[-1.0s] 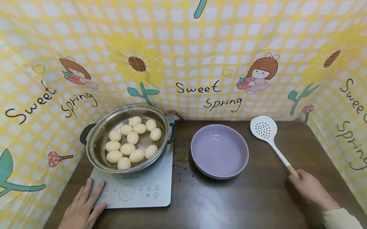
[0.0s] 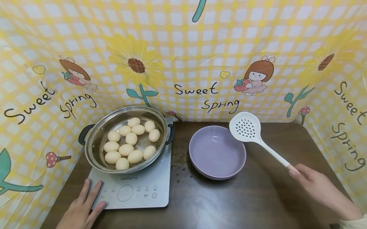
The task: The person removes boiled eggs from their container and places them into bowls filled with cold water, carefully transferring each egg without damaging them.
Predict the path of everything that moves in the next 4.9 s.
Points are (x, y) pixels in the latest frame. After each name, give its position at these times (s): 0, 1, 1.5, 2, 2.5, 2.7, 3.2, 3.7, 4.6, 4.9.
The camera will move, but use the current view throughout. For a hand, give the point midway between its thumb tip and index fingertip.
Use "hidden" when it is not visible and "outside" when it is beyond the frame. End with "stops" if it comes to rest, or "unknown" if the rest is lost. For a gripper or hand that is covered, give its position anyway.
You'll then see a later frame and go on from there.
white slotted spoon with wooden grip: (264, 146) (215, 137) (187, 130) (169, 126) (165, 133) (160, 137) (153, 143) (152, 139) (203, 126) (219, 133)
boiled egg: (149, 152) (149, 152) (149, 152) (149, 152) (149, 152) (141, 160) (128, 162) (126, 152) (191, 124) (206, 131)
right hand: (282, 171) (246, 158) (221, 146) (202, 131) (191, 128) (186, 131) (181, 136) (181, 135) (236, 131) (250, 140)

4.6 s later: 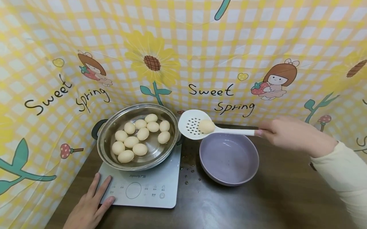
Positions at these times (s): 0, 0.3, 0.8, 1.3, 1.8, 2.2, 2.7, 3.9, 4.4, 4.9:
white slotted spoon with wooden grip: (222, 130) (238, 139) (250, 149) (257, 131) (241, 130) (202, 121) (185, 124) (174, 142) (164, 150) (172, 141)
boiled egg: (206, 126) (222, 134) (228, 153) (213, 170) stops
boiled egg: (164, 137) (164, 137) (164, 137) (164, 137) (164, 137) (164, 137) (164, 137) (139, 164) (135, 153) (133, 138)
right hand: (252, 136) (266, 146) (276, 158) (283, 151) (265, 148) (232, 138) (209, 128) (199, 138) (190, 144) (196, 139)

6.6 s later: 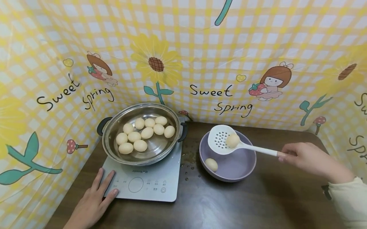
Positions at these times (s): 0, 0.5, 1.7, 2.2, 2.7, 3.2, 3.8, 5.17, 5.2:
white slotted spoon with wooden grip: (247, 146) (250, 131) (195, 120) (187, 119) (185, 124) (181, 135) (171, 140) (188, 134) (189, 134)
boiled egg: (169, 132) (169, 132) (169, 132) (169, 132) (169, 132) (152, 154) (141, 152) (170, 132) (173, 131)
right hand: (271, 157) (274, 148) (225, 136) (210, 126) (205, 128) (202, 135) (195, 137) (213, 137) (214, 137)

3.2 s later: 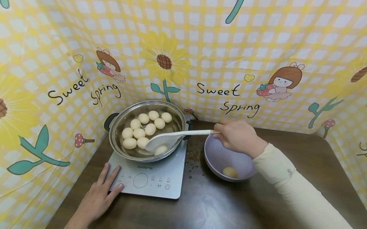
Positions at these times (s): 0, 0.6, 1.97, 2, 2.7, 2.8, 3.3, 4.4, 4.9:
white slotted spoon with wooden grip: (187, 133) (177, 137) (194, 133) (196, 133) (228, 137) (233, 139) (249, 145) (253, 132) (242, 128)
boiled egg: (161, 150) (149, 149) (179, 130) (182, 128) (211, 127) (216, 129) (232, 137) (229, 156) (229, 156)
right hand: (209, 134) (201, 136) (219, 136) (221, 136) (253, 144) (257, 146) (270, 153) (279, 147) (262, 147)

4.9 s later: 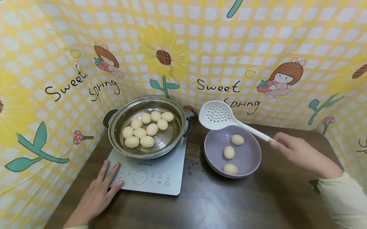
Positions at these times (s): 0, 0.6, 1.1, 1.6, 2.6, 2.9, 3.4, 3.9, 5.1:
white slotted spoon with wooden grip: (243, 125) (184, 126) (172, 135) (171, 139) (176, 138) (186, 131) (211, 129) (226, 133) (258, 131)
boiled egg: (147, 141) (147, 141) (145, 148) (146, 147) (148, 141) (158, 131) (183, 127) (202, 129) (219, 148)
right hand: (262, 144) (209, 141) (197, 145) (198, 145) (202, 139) (212, 134) (236, 134) (253, 140) (283, 149)

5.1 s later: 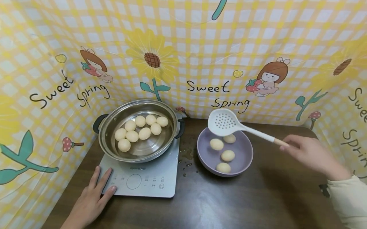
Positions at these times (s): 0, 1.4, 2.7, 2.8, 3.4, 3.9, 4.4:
white slotted spoon with wooden grip: (248, 130) (178, 117) (169, 139) (169, 139) (171, 141) (180, 138) (193, 133)
boiled egg: (156, 129) (156, 129) (144, 150) (146, 150) (145, 147) (153, 142) (167, 132)
right hand: (272, 146) (201, 130) (194, 140) (193, 141) (194, 139) (202, 137) (218, 136)

